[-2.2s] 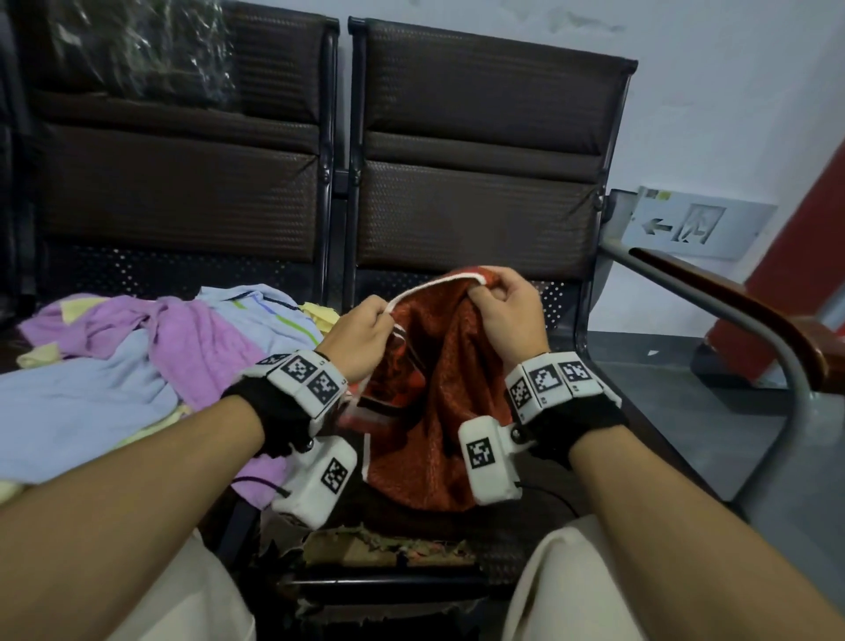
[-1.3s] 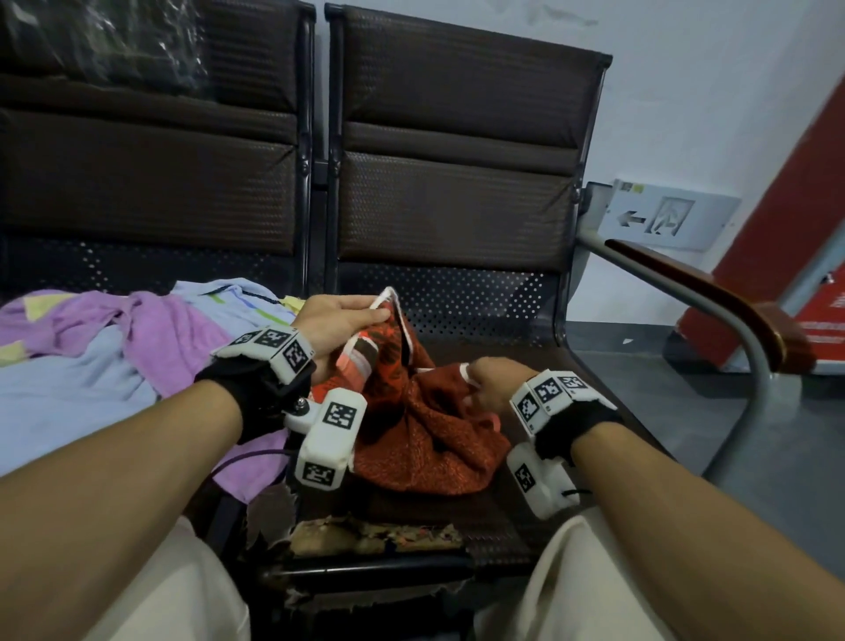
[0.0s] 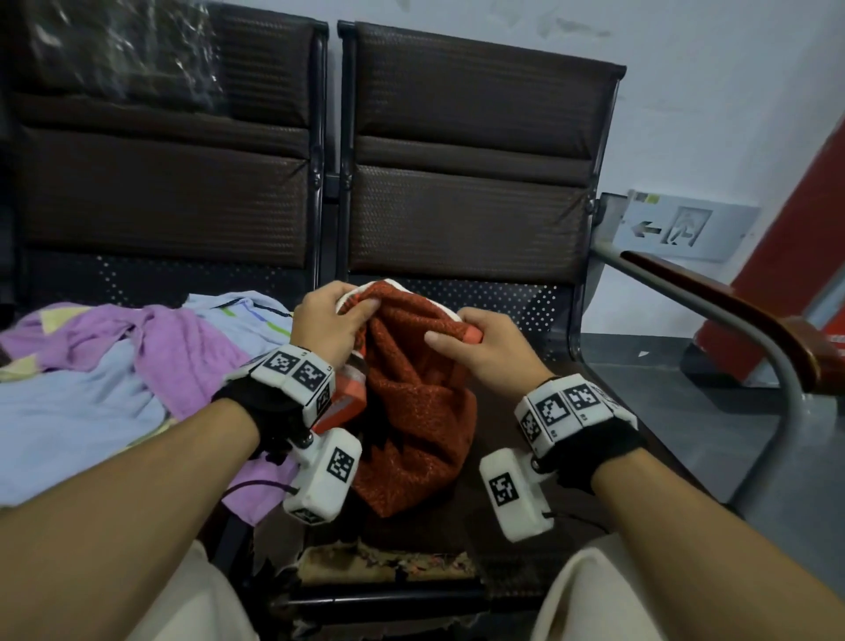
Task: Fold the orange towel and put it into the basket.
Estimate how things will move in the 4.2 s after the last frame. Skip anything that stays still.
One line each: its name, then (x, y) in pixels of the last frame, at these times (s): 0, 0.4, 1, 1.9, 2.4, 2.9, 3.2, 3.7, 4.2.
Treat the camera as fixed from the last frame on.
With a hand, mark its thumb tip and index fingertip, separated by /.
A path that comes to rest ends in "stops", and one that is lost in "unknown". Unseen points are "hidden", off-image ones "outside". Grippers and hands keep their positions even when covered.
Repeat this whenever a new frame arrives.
orange towel with white edging: (409, 394) (412, 407) (417, 421) (419, 432) (419, 439) (415, 450) (419, 443) (405, 427) (371, 415)
left hand: (375, 298)/(369, 299) (395, 326)/(390, 301) (405, 349)/(406, 331) (392, 318)/(398, 315) (401, 339)/(403, 343) (420, 344)/(429, 353) (400, 341)/(414, 341) (350, 323)/(368, 327) (290, 278)/(297, 288)
right hand: (424, 337)/(445, 346) (425, 335)/(424, 308) (434, 337)/(437, 335) (440, 365)/(441, 373) (415, 345)/(417, 348) (417, 348)/(421, 352) (420, 355)/(431, 358) (464, 385)/(458, 392) (449, 377)/(491, 405)

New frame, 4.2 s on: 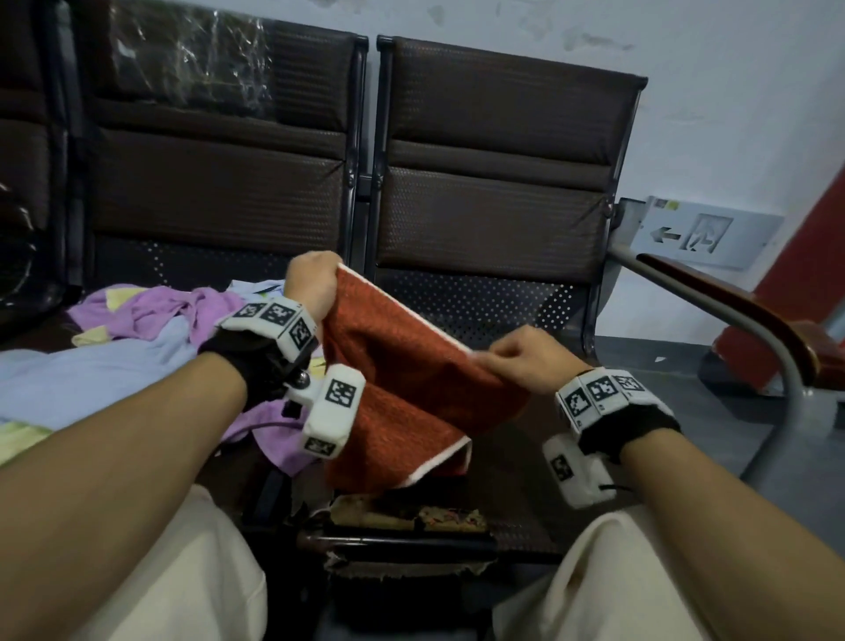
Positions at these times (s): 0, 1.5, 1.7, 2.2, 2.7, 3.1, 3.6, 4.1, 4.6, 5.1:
orange towel with white edging: (399, 383) (377, 413) (378, 413) (383, 385) (400, 387) (446, 330) (447, 318) (428, 394) (437, 410) (437, 415)
left hand: (333, 261)/(341, 268) (302, 280)/(317, 279) (303, 276)/(319, 275) (290, 273)/(300, 272) (319, 305)/(329, 301) (300, 191)/(318, 192) (297, 152)/(313, 152) (355, 278)/(361, 279) (423, 305)/(425, 301) (430, 313)/(444, 312)
right hand: (468, 354)/(505, 381) (507, 434)/(493, 429) (498, 435)/(490, 449) (517, 350)/(532, 375) (549, 311)/(552, 313) (614, 226)/(603, 230) (636, 183)/(625, 205) (524, 307)/(520, 300) (462, 336)/(453, 339) (435, 332)/(444, 330)

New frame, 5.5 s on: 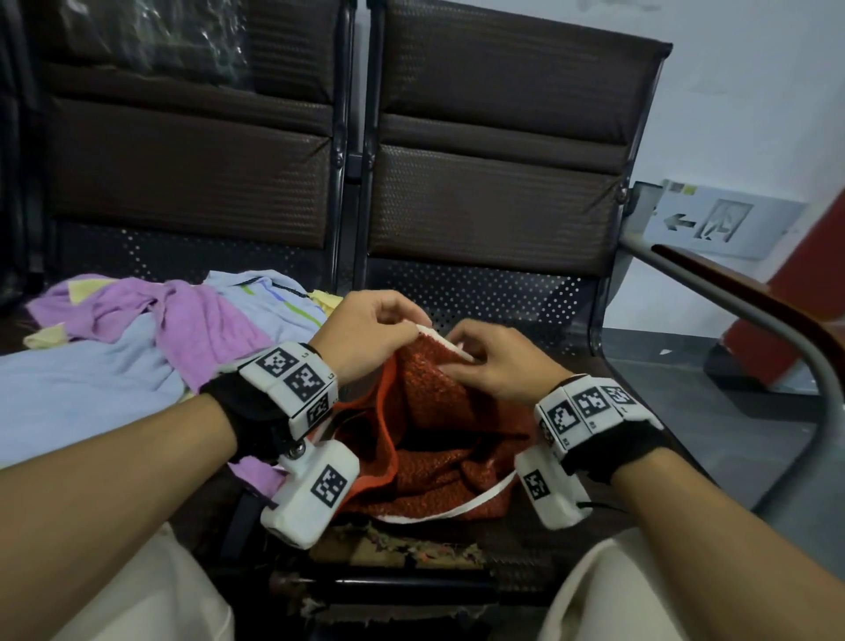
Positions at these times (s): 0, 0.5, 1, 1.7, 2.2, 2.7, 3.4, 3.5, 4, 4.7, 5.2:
orange towel with white edging: (429, 436) (434, 430) (459, 252) (494, 153) (463, 464) (459, 393) (447, 411) (448, 414) (456, 412) (449, 418) (449, 414)
left hand: (410, 329)/(429, 326) (389, 302)/(415, 282) (359, 144)/(383, 122) (408, 122)/(430, 102) (391, 461)/(413, 456) (403, 329)/(408, 320) (431, 388)/(436, 381) (448, 412)/(441, 401) (422, 404)/(422, 405) (409, 398)/(407, 380) (411, 395)/(412, 384)
right hand: (435, 371)/(442, 349) (485, 330)/(499, 328) (526, 128)/(543, 129) (557, 156)/(557, 144) (541, 503)/(513, 474) (501, 358)/(510, 351) (470, 395)/(476, 379) (470, 425)/(468, 409) (477, 426)/(471, 414) (483, 386)/(497, 386) (476, 380)/(486, 383)

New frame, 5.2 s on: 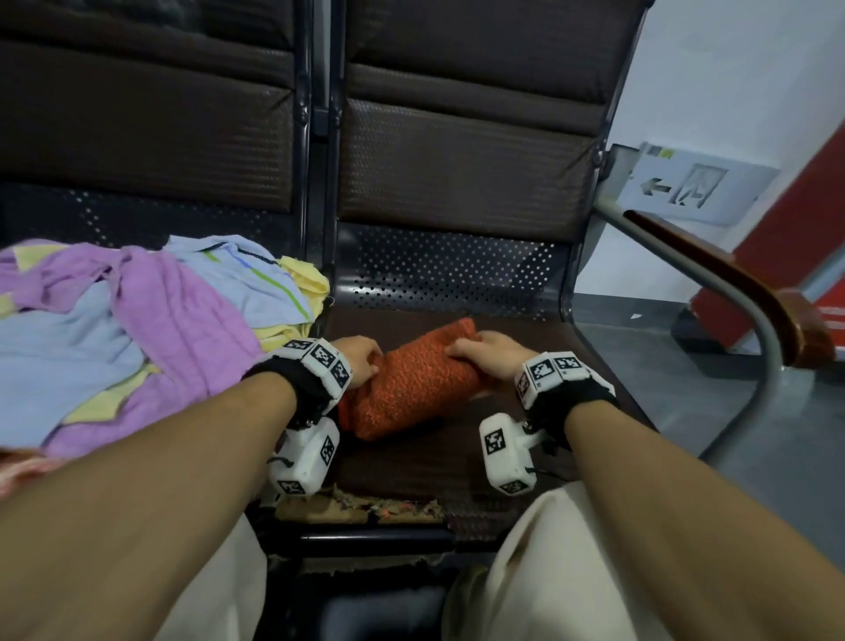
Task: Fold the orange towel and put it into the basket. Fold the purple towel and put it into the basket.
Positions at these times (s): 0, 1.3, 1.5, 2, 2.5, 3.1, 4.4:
orange towel with white edging: (412, 381) outside outside outside outside hidden hidden
purple towel: (182, 326) (182, 326) (182, 326) (182, 326) (182, 326) (182, 326) (362, 376)
left hand: (379, 363)/(380, 352) outside outside outside (665, 359)/(693, 365) (204, 286)/(216, 275) (409, 327)/(406, 293)
right hand: (442, 347)/(453, 350) outside outside outside (738, 395)/(746, 407) (295, 289)/(291, 294) (463, 210)/(452, 219)

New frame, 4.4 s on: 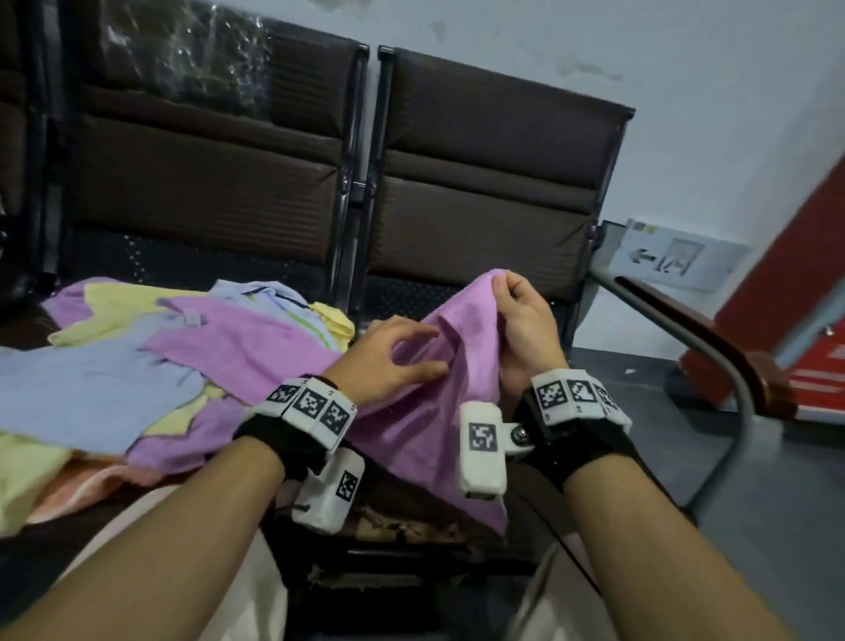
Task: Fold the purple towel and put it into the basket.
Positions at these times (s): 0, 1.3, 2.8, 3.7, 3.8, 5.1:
purple towel: (409, 403) (417, 406) (404, 403) (439, 376) (432, 382) (409, 417)
left hand: (445, 366)/(442, 338) (441, 318)/(428, 359) (413, 315)/(420, 329) (390, 299)/(390, 322) (397, 314)/(392, 322) (407, 357)/(416, 345)
right hand: (491, 276)/(483, 283) (447, 335)/(444, 347) (423, 338)/(432, 337) (505, 317)/(497, 333) (475, 336)/(477, 329) (417, 387)/(407, 384)

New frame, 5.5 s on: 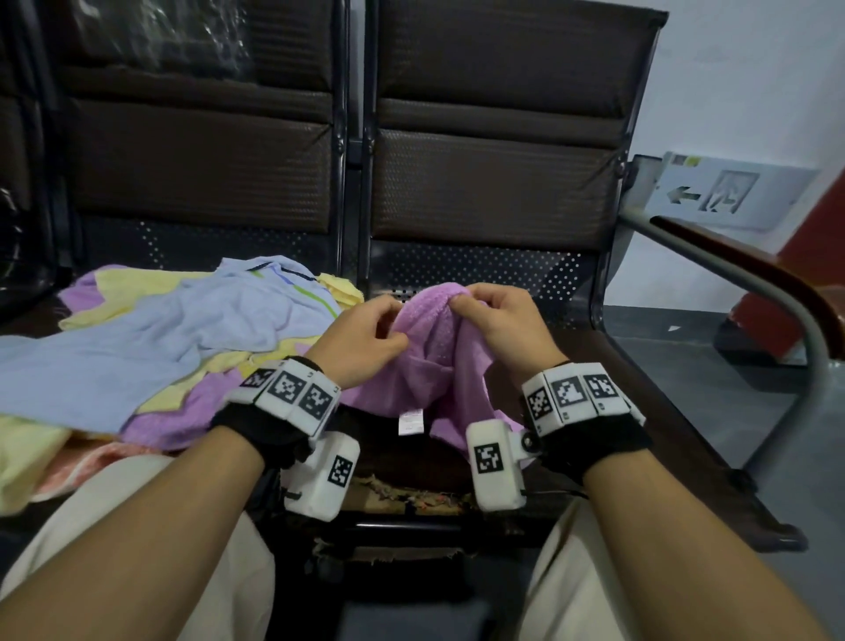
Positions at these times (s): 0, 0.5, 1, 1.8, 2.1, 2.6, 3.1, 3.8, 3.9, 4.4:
purple towel: (429, 363) (442, 352) (421, 369) (420, 382) (426, 386) (416, 380) (392, 393) (407, 397) (412, 394) (421, 335)
left hand: (401, 333)/(411, 327) (383, 308)/(384, 330) (388, 288)/(391, 289) (405, 311)/(406, 305) (416, 305)/(430, 314) (379, 299)/(399, 301) (301, 290)/(321, 293) (286, 284)/(311, 279) (302, 290)/(314, 274) (242, 175)/(264, 171)
right hand: (449, 298)/(448, 314) (499, 270)/(489, 285) (471, 289)/(469, 285) (423, 317)/(432, 327) (423, 326)/(432, 334) (428, 335)/(472, 336) (472, 445)/(507, 428) (529, 368)/(527, 372) (536, 348)/(538, 364) (544, 292)/(562, 283)

